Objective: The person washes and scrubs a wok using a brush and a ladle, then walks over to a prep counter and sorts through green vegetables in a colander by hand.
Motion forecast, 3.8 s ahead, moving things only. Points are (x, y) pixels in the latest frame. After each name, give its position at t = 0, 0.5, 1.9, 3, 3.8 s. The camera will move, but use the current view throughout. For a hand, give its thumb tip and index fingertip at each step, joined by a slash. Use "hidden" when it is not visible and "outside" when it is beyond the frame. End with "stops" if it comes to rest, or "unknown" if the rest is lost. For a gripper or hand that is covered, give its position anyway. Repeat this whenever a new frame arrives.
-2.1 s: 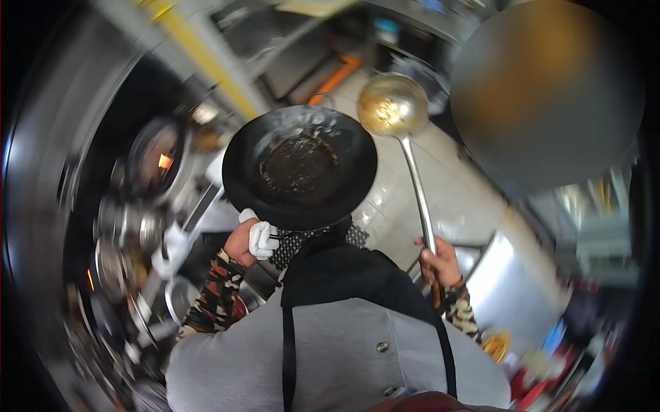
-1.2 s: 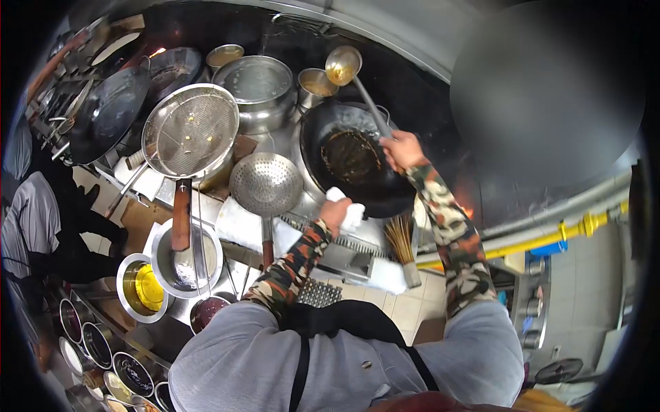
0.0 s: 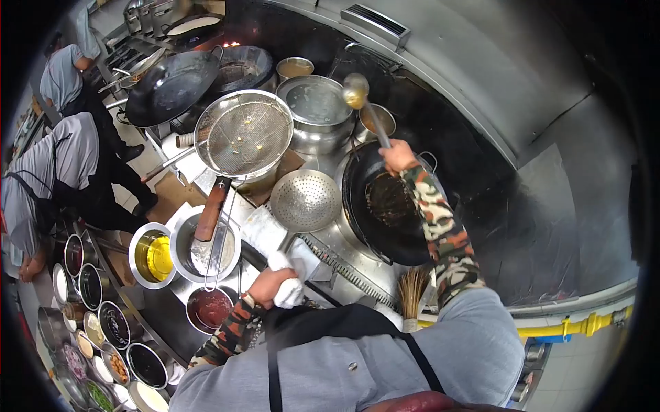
long-handled steel ladle: (355, 91) (348, 109) (395, 188) stops
white cloth: (286, 282) (303, 317) (179, 225) (489, 170) (343, 192)
large wire strainer with wooden handle: (245, 134) (245, 134) (245, 141) (516, 116) (382, 61)
fine mesh sieve with metal handle: (240, 136) (240, 136) (240, 136) (479, 229) (448, 139)
left hand: (294, 273)/(296, 277) (305, 306)/(311, 311) (176, 210)/(201, 220) (497, 176)/(489, 161) (346, 201)/(348, 196)
right hand: (379, 152)/(383, 155) (428, 189)/(411, 189) (239, 234)/(236, 235) (452, 306)/(457, 298) (448, 249)/(445, 243)

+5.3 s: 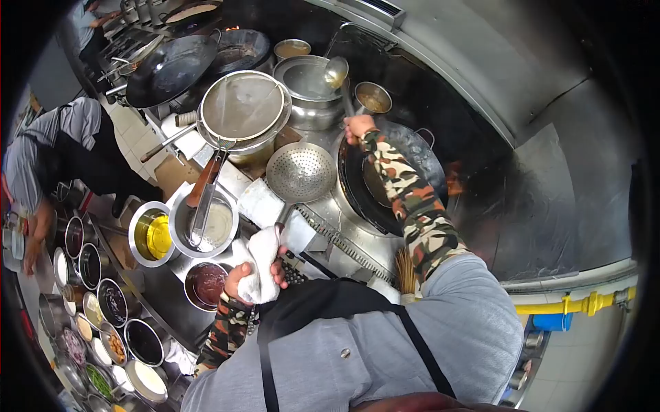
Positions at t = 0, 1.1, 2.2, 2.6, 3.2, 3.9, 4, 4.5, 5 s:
long-handled steel ladle: (336, 72) (408, 137) (391, 162) (405, 192) (394, 183) (389, 189) (381, 175) (385, 180) (382, 180)
white cloth: (260, 266) (240, 234) (349, 246) (390, 247) (343, 218) (346, 229) (343, 222) (359, 230) (356, 227)
bamboo wok brush: (406, 274) (406, 274) (408, 271) (409, 269) (429, 180) (401, 176) (406, 160) (413, 161) (413, 153)
left hand: (244, 267)/(283, 251) (245, 229)/(246, 226) (354, 232)/(373, 240) (396, 233)/(410, 252) (345, 207)/(358, 222) (347, 218)/(361, 231) (341, 212)/(361, 221) (365, 219)/(370, 233) (358, 212)/(368, 223)
right hand: (344, 120)/(346, 127) (431, 231)/(434, 232) (422, 238)/(428, 248) (411, 282)/(416, 283) (440, 211)/(443, 196) (422, 190)/(423, 183) (419, 181)/(421, 174) (429, 191)/(428, 177) (435, 176)/(435, 168)

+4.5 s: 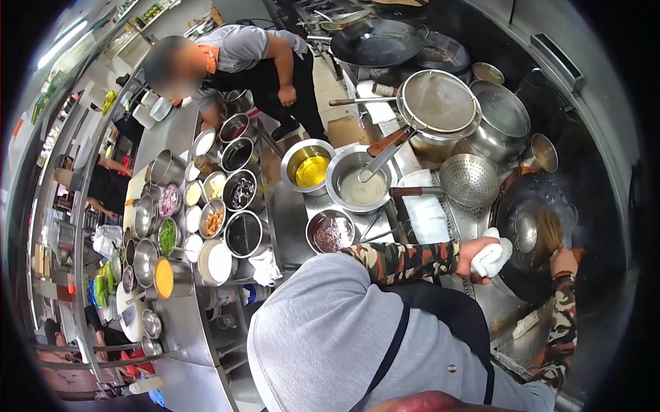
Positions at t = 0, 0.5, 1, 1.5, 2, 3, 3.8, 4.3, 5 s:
white cloth: (491, 255) (489, 253) (493, 254) (485, 250) (493, 259) (497, 264) (494, 261) (499, 260) (504, 243)
bamboo wok brush: (553, 233) (556, 225) (560, 233) (549, 233) (538, 242) (546, 241) (558, 245) (535, 241) (535, 249)
left hand: (500, 249)/(497, 263) (497, 241)/(499, 254) (496, 241)/(502, 266) (488, 243)/(497, 261) (491, 260)/(497, 264) (508, 255)/(506, 267) (504, 248)/(505, 261) (505, 244)/(507, 259) (505, 250)/(502, 255)
right hand: (553, 265)/(558, 252) (564, 252)/(567, 246) (556, 257)/(558, 255) (552, 253)/(555, 251) (536, 256)/(539, 251) (549, 273)/(557, 264) (554, 275)/(563, 266) (544, 264)/(549, 252) (533, 277)/(542, 264)

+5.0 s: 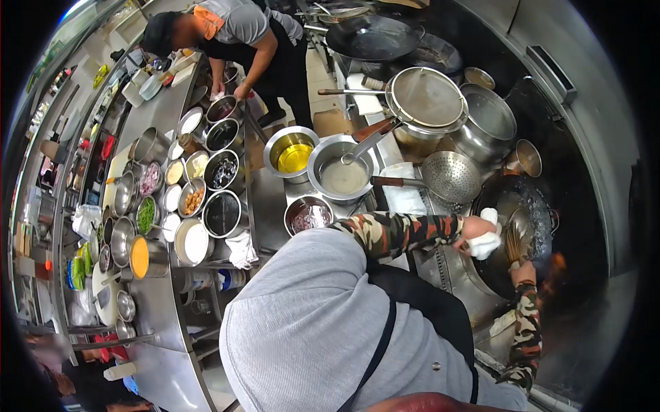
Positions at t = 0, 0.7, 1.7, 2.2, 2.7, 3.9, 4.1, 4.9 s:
long-handled steel ladle: (518, 227) (503, 240) (495, 158) (470, 161) stops
white cloth: (485, 236) (438, 234) (432, 205) (418, 205) (425, 222) (444, 250) (466, 261) (469, 264)
bamboo wok brush: (515, 247) (520, 262) (495, 241) (504, 230) (513, 228) (513, 258) (536, 233) (513, 229)
left hand: (486, 242)/(482, 248) (431, 228)/(437, 222) (429, 221)/(427, 207) (416, 215)/(413, 204) (434, 232)/(433, 216) (452, 238)/(453, 247) (468, 253)/(473, 255) (472, 260)/(470, 263)
right hand: (513, 274)/(522, 262) (526, 276)/(528, 272) (509, 260)/(510, 253) (512, 253)/(515, 246) (515, 260)/(513, 252) (519, 278)/(524, 271) (531, 264)/(538, 263) (514, 254)/(517, 250)

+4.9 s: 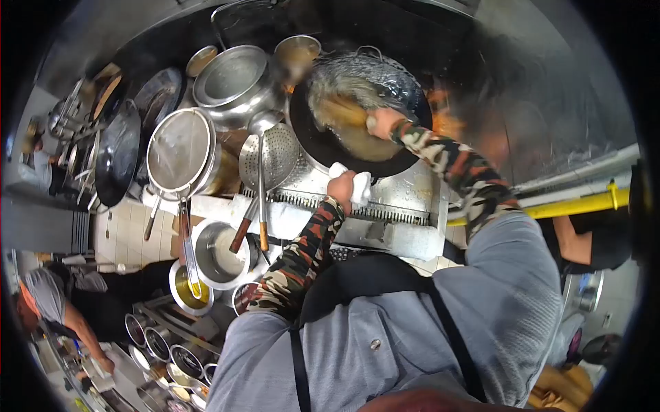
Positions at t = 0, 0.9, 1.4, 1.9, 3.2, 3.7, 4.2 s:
black wok: (360, 115) (359, 113) (361, 114) (361, 114) (359, 114) (345, 116) (355, 124)
white cloth: (356, 185) (355, 188) (356, 185) (355, 186) (352, 183) (318, 181) (312, 190)
bamboo wok brush: (349, 114) (337, 102) (322, 85) (353, 87) (392, 150) (390, 163) (446, 102)
left hand: (353, 181)/(357, 183) (351, 176)/(357, 180) (354, 186)/(353, 182) (355, 202)/(352, 182) (353, 188)/(348, 180) (315, 177)/(316, 176) (314, 178)/(309, 185)
right hand: (374, 126)/(373, 119) (355, 124)/(357, 111) (336, 108)/(342, 113) (370, 104)/(375, 102) (407, 155)/(404, 145) (417, 175)/(409, 158) (458, 118)/(461, 102)

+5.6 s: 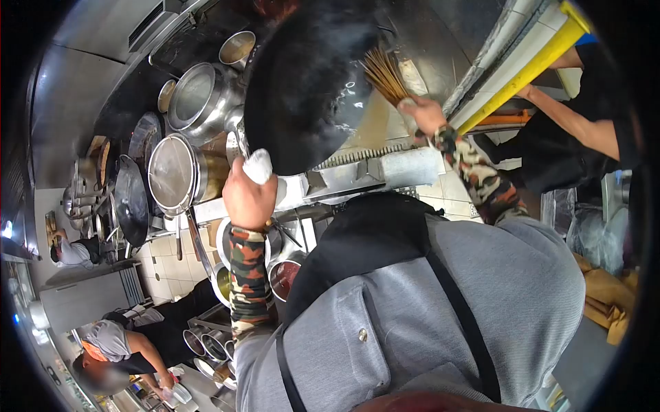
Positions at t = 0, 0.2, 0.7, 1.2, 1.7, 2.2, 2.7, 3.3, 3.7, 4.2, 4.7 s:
long-handled steel ladle: (235, 118) (235, 118) (235, 118) (235, 118) (180, 82) (191, 89) (256, 64) (210, 101) (229, 129) (191, 170) (191, 167)
white cloth: (257, 167) (250, 179) (315, 140) (295, 145) (241, 245) (255, 234) (286, 202) (244, 240) (231, 220) (235, 236) (270, 164)
bamboo wok brush: (390, 82) (387, 81) (386, 127) (359, 140) stops
left hand: (268, 174)/(247, 161) (258, 180)/(244, 171) (309, 136)/(311, 138) (297, 138)/(304, 147) (240, 247)/(246, 230) (252, 231)/(264, 219) (276, 192)/(287, 190) (250, 236)/(246, 233) (248, 224)/(247, 229) (250, 242)/(234, 232) (287, 181)/(276, 168)
right hand: (402, 103)/(404, 98) (402, 108)/(409, 102) (383, 165)/(376, 149) (253, 206)/(262, 215) (240, 124)/(248, 124) (209, 87)/(212, 96) (321, 72)/(316, 82) (280, 165)/(282, 160) (265, 188)/(271, 190) (397, 133)/(397, 125) (441, 129)/(440, 121)

